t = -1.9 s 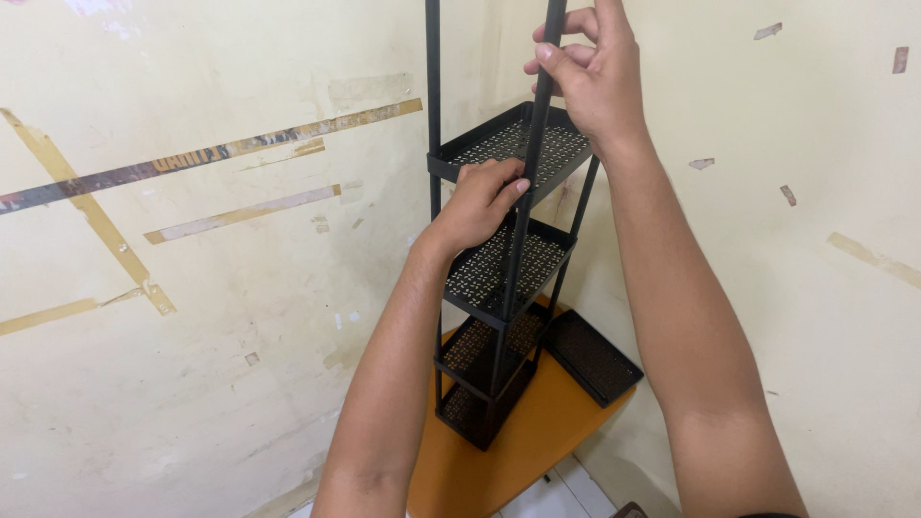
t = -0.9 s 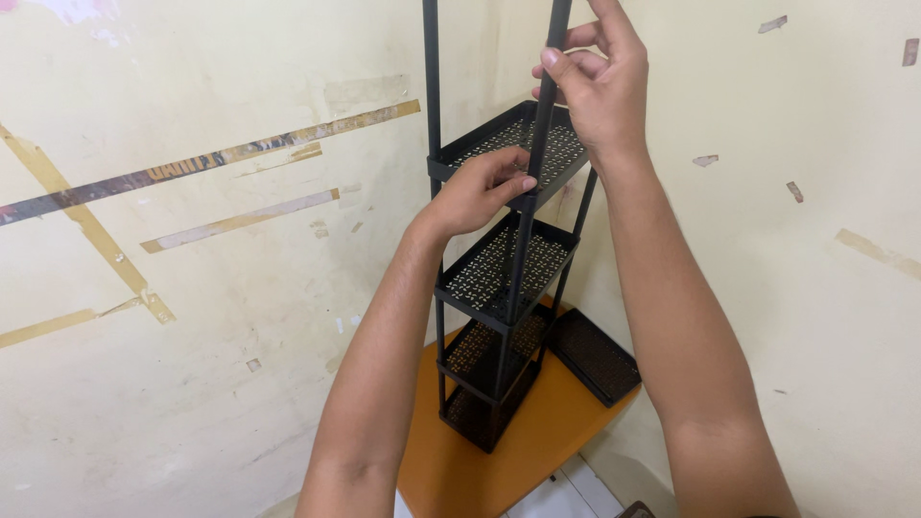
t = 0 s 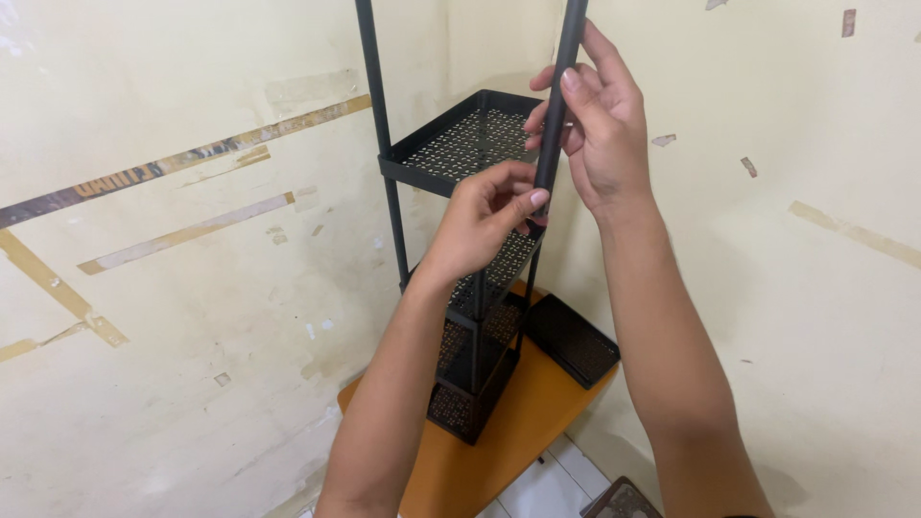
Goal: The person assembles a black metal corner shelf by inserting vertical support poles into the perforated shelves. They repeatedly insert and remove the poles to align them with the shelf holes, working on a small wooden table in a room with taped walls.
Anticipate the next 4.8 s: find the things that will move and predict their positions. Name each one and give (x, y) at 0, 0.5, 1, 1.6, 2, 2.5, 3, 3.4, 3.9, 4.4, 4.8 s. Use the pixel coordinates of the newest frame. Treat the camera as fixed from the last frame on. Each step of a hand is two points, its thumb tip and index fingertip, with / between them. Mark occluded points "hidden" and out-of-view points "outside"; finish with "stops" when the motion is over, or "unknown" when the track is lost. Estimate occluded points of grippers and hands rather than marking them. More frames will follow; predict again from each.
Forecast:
black support pole: (560, 98) (633, 133) (684, 244) (684, 303) (655, 322) (630, 357) (616, 356) (601, 357) (585, 361) stops
left hand: (543, 197)/(545, 181) (589, 231)/(589, 241) (663, 231)/(681, 222) (681, 266)/(690, 260) (645, 293)/(648, 285) (611, 335)/(615, 330) (600, 343)/(600, 337) (589, 348)/(588, 348) (586, 351)/(586, 360) stops
right hand: (567, 75)/(576, 18) (654, 151)/(650, 94) (706, 260)/(688, 257) (719, 352)/(693, 336) (702, 380)/(687, 374) (677, 406)/(666, 401) (655, 402)/(652, 398) (634, 396)/(632, 393) (623, 391)/(622, 389) (618, 385)/(618, 382) (620, 382)/(620, 378)

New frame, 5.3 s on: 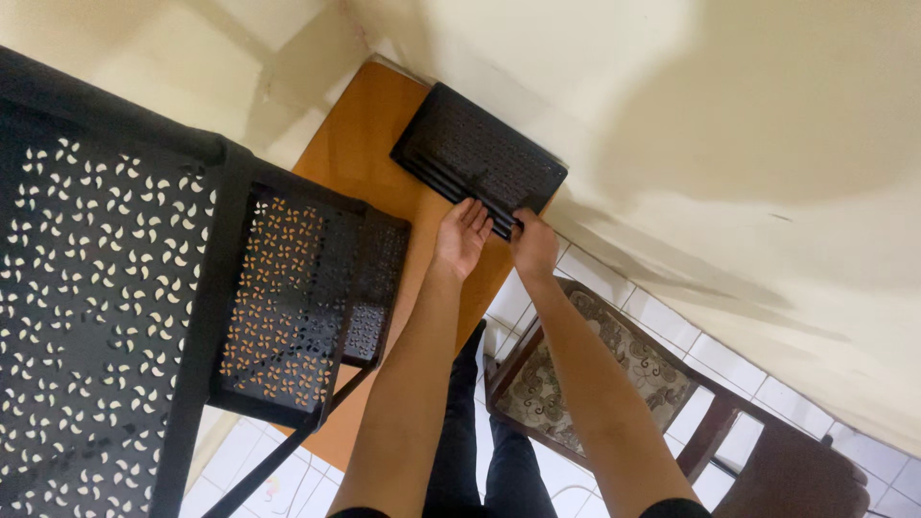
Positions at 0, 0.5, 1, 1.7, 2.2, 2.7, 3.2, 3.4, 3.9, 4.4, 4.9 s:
black support pole: (465, 189) (464, 184) (448, 178) (448, 178) hidden hidden hidden hidden hidden hidden hidden
black tiered shelf rack: (101, 317) (101, 317) (101, 317) (101, 317) (101, 317) (101, 317) (101, 317) (64, 337) (69, 343) (100, 319) (138, 294)
left hand: (465, 200)/(474, 196) (465, 199)/(476, 194) (452, 200)/(465, 191) (432, 231)/(451, 210) (355, 350)/(402, 348) outside outside outside outside outside outside
right hand: (516, 226)/(516, 213) (517, 222)/(518, 210) (517, 227)/(514, 213) (514, 235)/(509, 215) (453, 293)/(445, 278) outside unknown

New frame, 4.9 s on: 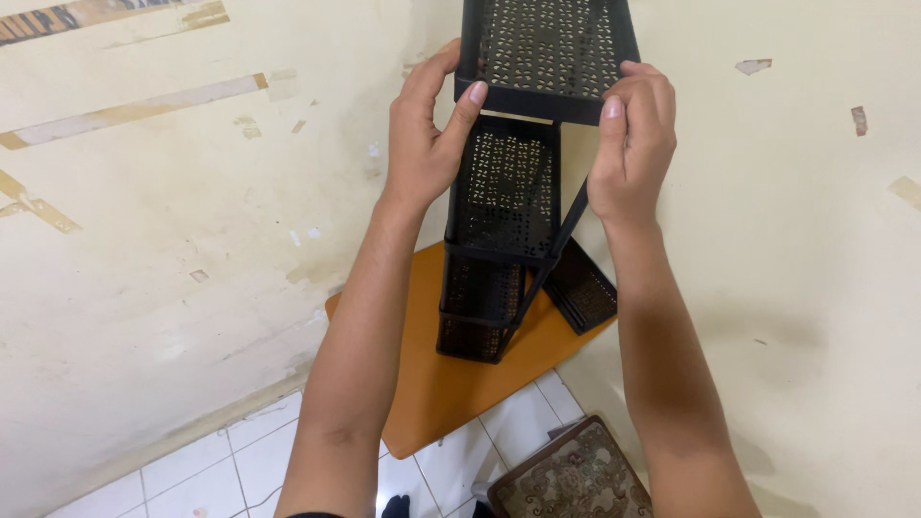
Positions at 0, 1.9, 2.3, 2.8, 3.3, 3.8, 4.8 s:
black support pole: (471, 29) outside outside outside outside outside outside
black tiered shelf rack: (505, 194) (529, 191) stops
left hand: (482, 86)/(471, 46) (625, 70)/(599, 78) (619, 77)/(594, 85) (621, 63)/(601, 79) (622, 58)/(593, 74) (617, 63)/(597, 65) (610, 68)/(593, 79)
right hand: (618, 97)/(602, 106) outside outside outside outside outside outside

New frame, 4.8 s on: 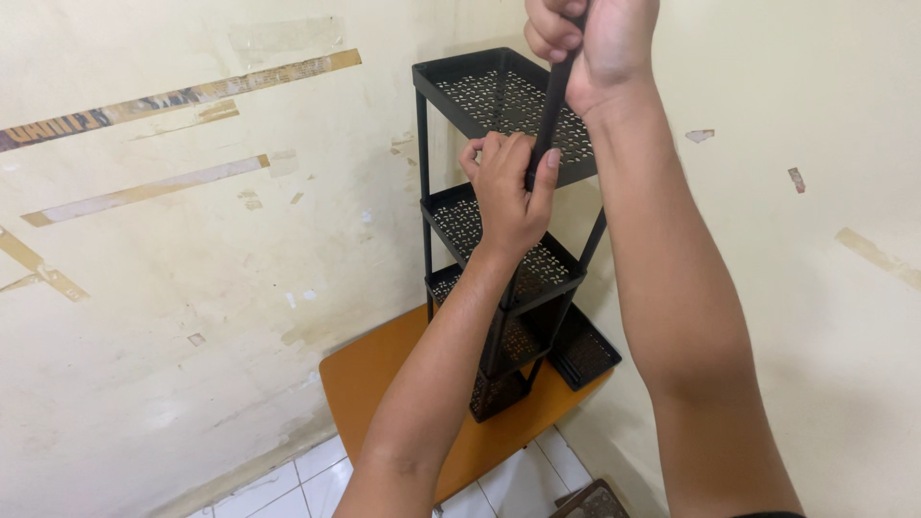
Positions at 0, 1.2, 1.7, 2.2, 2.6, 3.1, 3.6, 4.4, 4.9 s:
left hand: (557, 150)/(545, 158) (558, 158)/(541, 164) (562, 158)/(541, 164) (556, 157)/(544, 154) (548, 156)/(545, 153) (546, 159)/(547, 144) (540, 158)/(545, 153) (530, 160)/(541, 150) (560, 182)/(543, 158)
right hand: outside/(591, 13) outside/(587, 46) outside/(558, 41) outside/(554, 27) outside/(583, 6) outside/(579, 4) outside/(572, 25) outside/(582, 16) outside/(562, 9)

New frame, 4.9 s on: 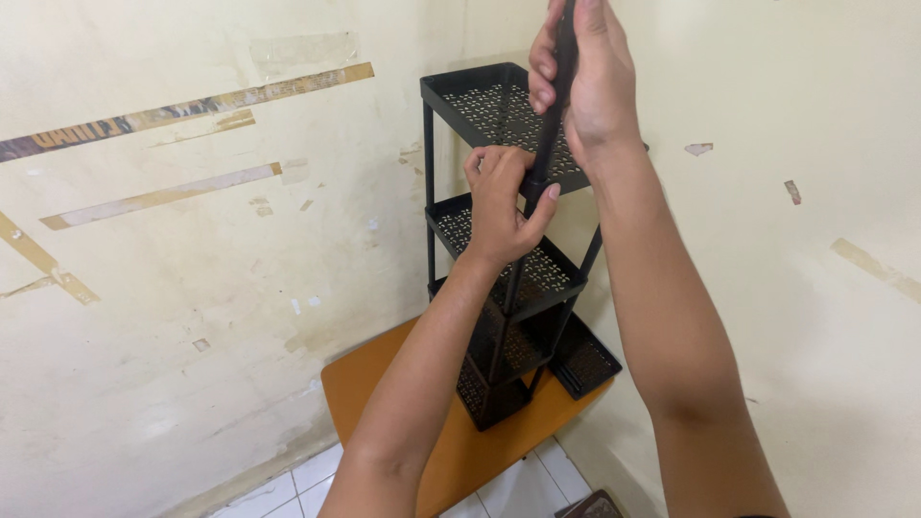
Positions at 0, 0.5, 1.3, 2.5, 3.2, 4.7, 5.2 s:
black support pole: (560, 79) (564, 80) (565, 71) (573, 64) (558, 65) (570, 65) (565, 66)
left hand: (555, 190)/(538, 168) (563, 194)/(539, 173) (484, 28)/(556, 52) outside/(587, 35) outside/(554, 3) (566, 6)/(567, 77) (553, 29)/(558, 111)
right hand: outside/(554, 28) outside/(564, 47) (595, 211)/(579, 207) (545, 204)/(521, 235) (542, 195)/(514, 233) stops

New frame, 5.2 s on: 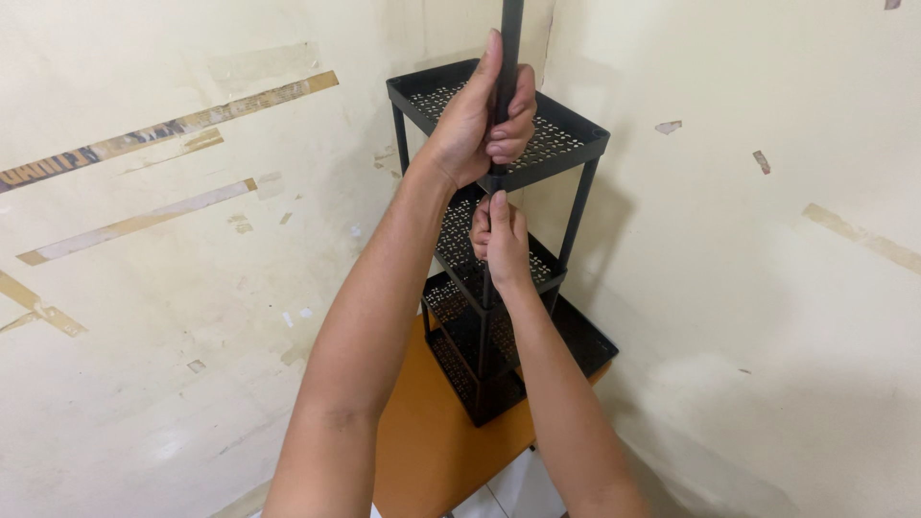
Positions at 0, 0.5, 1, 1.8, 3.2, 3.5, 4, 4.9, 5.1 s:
black support pole: (508, 65) (522, 66) (517, 75) (503, 72) (494, 67) (489, 68) (494, 65) stops
black tiered shelf rack: (491, 250) (482, 254) (477, 255) (460, 250) (462, 251) (461, 250) (449, 248) stops
left hand: (489, 30)/(507, 109) (507, 42)/(517, 111) (514, 54)/(526, 108) (476, 184)/(498, 192) (469, 161)/(503, 208) (503, 171)/(510, 209) (522, 156)/(511, 184) (516, 152)/(517, 170) (491, 150)/(511, 193)
right hand: (507, 190)/(488, 225) (512, 191)/(497, 224) (513, 190)/(500, 226) (522, 47)/(487, 53) (511, 24)/(482, 24) outside/(473, 31) outside/(479, 26) outside/(483, 15) outside/(483, 15)

